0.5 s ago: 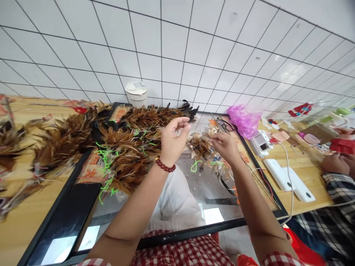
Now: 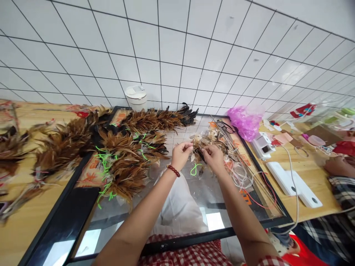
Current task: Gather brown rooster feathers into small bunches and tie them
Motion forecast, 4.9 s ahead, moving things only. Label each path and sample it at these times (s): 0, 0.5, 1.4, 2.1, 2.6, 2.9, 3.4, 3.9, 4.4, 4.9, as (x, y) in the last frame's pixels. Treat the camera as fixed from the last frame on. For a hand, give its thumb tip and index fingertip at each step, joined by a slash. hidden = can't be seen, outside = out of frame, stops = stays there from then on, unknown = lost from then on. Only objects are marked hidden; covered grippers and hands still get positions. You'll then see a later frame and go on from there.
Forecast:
small bunch of brown and dark feathers: (197, 153) (194, 152) (187, 149) (186, 149) (185, 149) (185, 148) (186, 149) (190, 149) (187, 147) (187, 149)
neon green string: (195, 170) (195, 170) (195, 170) (195, 170) (191, 175) (184, 179) (185, 177) (190, 172) (187, 178) (184, 196)
left hand: (193, 148)/(193, 146) (195, 150)/(193, 150) (186, 144)/(184, 143) (184, 144)/(183, 143) (183, 142)/(181, 142) (183, 142)/(181, 142) (187, 145)/(185, 144) (195, 151)/(195, 150) (185, 142)/(183, 144) (185, 142)/(183, 145)
right hand: (203, 149)/(201, 151) (195, 154)/(194, 155) (229, 163)/(226, 163) (215, 164)/(213, 165) (195, 173)/(192, 171) (192, 190)/(186, 183) (189, 166)/(188, 168) (194, 155)/(195, 158) (187, 189)/(184, 195) (203, 173)/(196, 174)

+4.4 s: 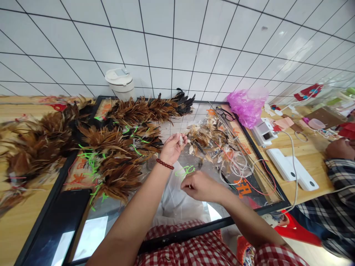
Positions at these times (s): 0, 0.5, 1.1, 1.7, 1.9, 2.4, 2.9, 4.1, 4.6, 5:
neon green string: (186, 172) (184, 191) stops
left hand: (182, 134)/(180, 136) (182, 134)/(180, 137) (192, 140)/(190, 140) (187, 136)/(186, 139) (186, 136)/(185, 139) (190, 139)/(189, 140) (186, 136)/(185, 137) (184, 134)/(182, 137) (185, 135)/(183, 137) (186, 136)/(183, 138)
right hand: (187, 184)/(184, 190) (203, 166)/(196, 167) (195, 149)/(197, 151) (188, 141)/(189, 141) (188, 136)/(185, 134) (191, 137)/(189, 138) (190, 142)/(189, 145) (197, 149)/(192, 151) (194, 140)/(187, 143) (188, 140)/(186, 138)

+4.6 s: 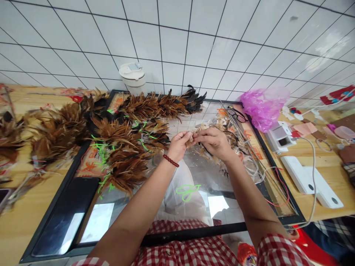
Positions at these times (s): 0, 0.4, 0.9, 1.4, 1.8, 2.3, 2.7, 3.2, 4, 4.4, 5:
small bunch of brown and dark feathers: (192, 138) (193, 138) (195, 142) (198, 143) (198, 141) (191, 137) (200, 138) (193, 139) (195, 142) stops
left hand: (193, 133)/(191, 135) (194, 135)/(191, 136) (199, 138)/(197, 140) (200, 140)/(197, 144) (197, 136)/(196, 138) (192, 132)/(191, 135) (200, 139)/(199, 141) (193, 134)/(191, 136) (198, 136)/(196, 138) (199, 139)/(197, 141) (200, 140)/(199, 140)
right hand: (202, 139)/(195, 142) (196, 139)/(194, 136) (200, 135)/(199, 138) (198, 137)/(196, 136) (200, 137)/(200, 139) (199, 140)/(201, 142) (204, 128)/(205, 131) (198, 141)/(198, 142) (198, 135)/(198, 137) stops

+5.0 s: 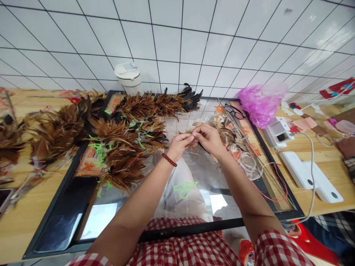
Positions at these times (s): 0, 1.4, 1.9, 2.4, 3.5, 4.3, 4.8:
small bunch of brown and dark feathers: (193, 140) (181, 136) (182, 136) (183, 136) (183, 137) (184, 135) (152, 150)
left hand: (196, 138)/(196, 138) (182, 128)/(181, 131) (182, 129)/(180, 131) (181, 129)/(180, 131) (184, 128)/(183, 130) (183, 125)/(182, 128) (319, 179)/(301, 182)

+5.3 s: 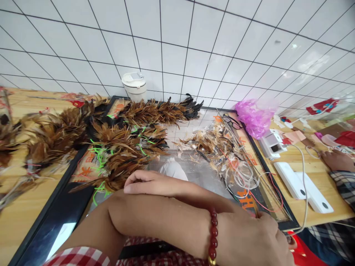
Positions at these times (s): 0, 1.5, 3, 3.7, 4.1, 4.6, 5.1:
left hand: (279, 257)/(268, 244) (211, 132)/(209, 134) (182, 137)/(180, 139) (182, 139)/(182, 141) (183, 141)/(182, 141) (179, 138)/(178, 139) (183, 140)/(182, 144)
right hand: (123, 194)/(132, 196) (168, 176)/(169, 176) (193, 146)/(192, 144) (182, 143)/(188, 145) (179, 145)/(184, 147) (189, 141)/(190, 136) (192, 135)/(195, 138)

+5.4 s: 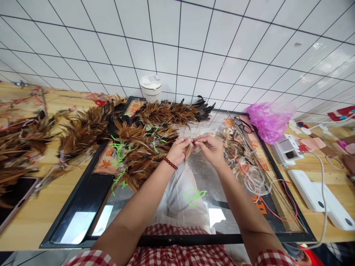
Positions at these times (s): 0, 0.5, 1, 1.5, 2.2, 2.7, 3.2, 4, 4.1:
small bunch of light brown feathers: (190, 149) (191, 150) (192, 149) (194, 148) (196, 151) (186, 144) (190, 144) (183, 142) (183, 141)
left hand: (193, 139)/(191, 141) (196, 141)/(193, 143) (196, 142)/(194, 142) (199, 143)/(196, 146) (201, 148)/(201, 149) (189, 136)/(188, 138) (193, 139)/(192, 140) (184, 133)/(183, 137) (185, 133)/(184, 137)
right hand: (197, 142)/(197, 143) (196, 142)/(197, 140) (193, 145)/(194, 148) (196, 144)/(201, 144) (200, 144)/(198, 146) (191, 161)/(186, 164) (192, 142)/(194, 145) (194, 147)/(194, 147) (196, 147)/(194, 148)

